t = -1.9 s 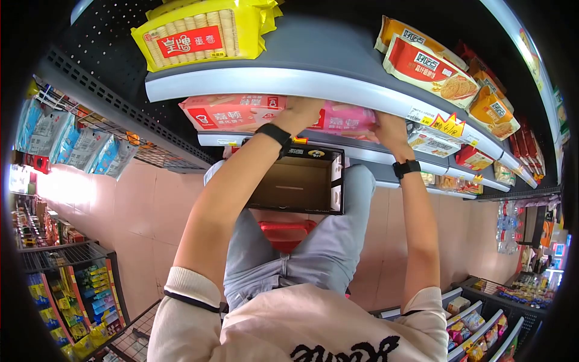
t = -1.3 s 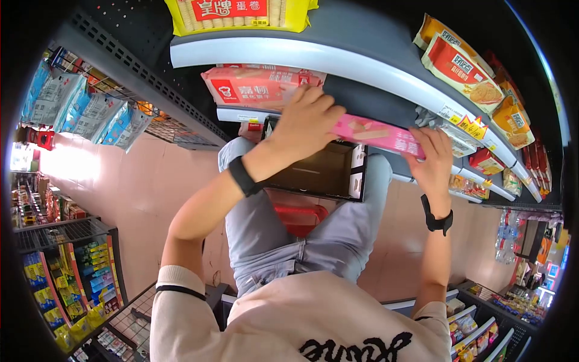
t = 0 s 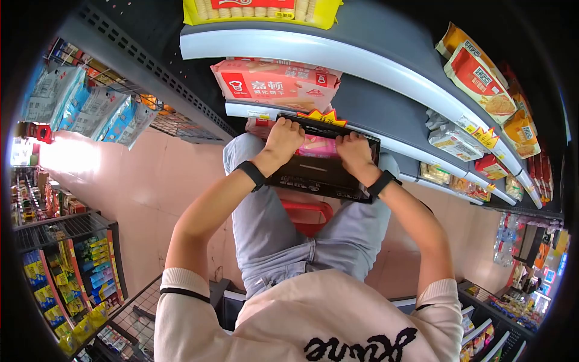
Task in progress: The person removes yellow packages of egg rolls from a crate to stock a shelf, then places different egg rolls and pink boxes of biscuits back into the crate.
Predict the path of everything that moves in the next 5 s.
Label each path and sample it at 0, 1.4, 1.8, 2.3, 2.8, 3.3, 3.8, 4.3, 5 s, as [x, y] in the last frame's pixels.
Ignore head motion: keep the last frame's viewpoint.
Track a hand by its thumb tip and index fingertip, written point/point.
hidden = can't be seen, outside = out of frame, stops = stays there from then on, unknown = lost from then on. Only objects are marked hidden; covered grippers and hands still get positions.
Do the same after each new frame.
salmon-pink Garden wafer pack: [276, 86] [278, 86] [310, 117] [331, 164] [322, 164] [324, 159] stops
salmon-pink Garden wafer pack: hidden hidden [284, 77] [284, 77] [284, 77] [284, 77] [284, 77] [291, 78] [317, 115]
left hand: [291, 141]/[295, 133] [252, 87]/[258, 58] [279, 124]/[283, 99] [321, 162]/[340, 158] [316, 163]/[314, 155] [318, 154]/[313, 143] [307, 153]/[306, 143] [268, 78]/[262, 57] [280, 119]/[284, 97]
right hand: [348, 156]/[343, 145] [313, 93]/[309, 72] [355, 133]/[352, 113] [372, 179]/[373, 158] [364, 176]/[361, 158] [339, 169]/[345, 151] [343, 161]/[344, 158] [321, 84]/[328, 68] [365, 127]/[361, 107]

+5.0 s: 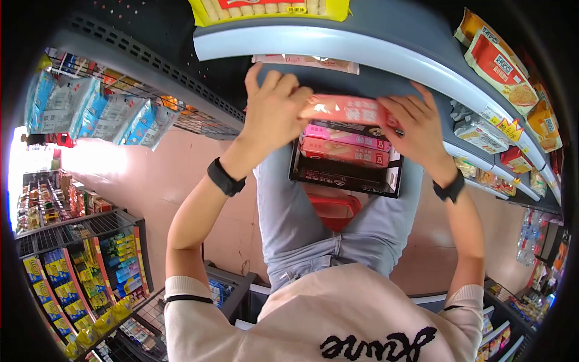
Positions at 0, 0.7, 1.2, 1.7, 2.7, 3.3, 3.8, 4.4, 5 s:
salmon-pink Garden wafer pack: [339, 110] [356, 162] [349, 172] [345, 168] [341, 169] [341, 169] hidden hidden hidden
salmon-pink Garden wafer pack: [306, 62] [306, 62] [306, 62] [306, 62] hidden [344, 97] [352, 158] [350, 156] [344, 157]
left hand: [302, 115]/[305, 92] [327, 169]/[330, 148] [329, 170]/[338, 153] [318, 170]/[321, 165] [283, 48]/[272, 42] [299, 108]/[287, 87] [328, 161]/[313, 143] [330, 173]/[318, 162] [288, 90]/[276, 79]
right hand: [389, 120]/[383, 100] [395, 171]/[395, 147] [387, 188]/[384, 167] [377, 174]/[372, 166] [355, 54]/[356, 50] [399, 115]/[403, 90] [390, 165]/[389, 152] [381, 169]/[384, 160] [370, 102]/[381, 108]

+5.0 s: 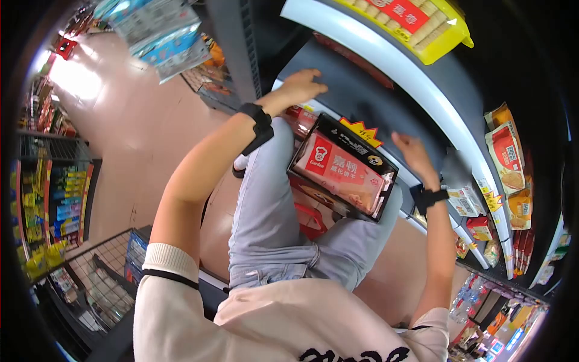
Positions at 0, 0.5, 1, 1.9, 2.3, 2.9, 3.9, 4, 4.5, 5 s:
salmon-pink Garden wafer pack: [356, 60] [360, 73] [365, 88] [346, 176] [346, 174] [347, 170] [350, 170] [350, 169] [348, 174] [345, 176]
left hand: [327, 89]/[317, 74] [332, 46]/[322, 38] [348, 57]/[333, 50] [309, 180]/[309, 164] [311, 147]/[310, 136] [308, 139]/[301, 131] [304, 137]/[299, 131] [303, 137]/[299, 131] [302, 144]/[298, 139] [302, 150]/[300, 141]
right hand: [392, 134]/[394, 142] [398, 103]/[399, 103] [394, 108]/[395, 105] [370, 210]/[376, 201] [383, 195]/[389, 188] [380, 198]/[380, 193] [388, 198]/[392, 184] [389, 199]/[392, 184] [385, 202]/[385, 197] [380, 200]/[384, 192]

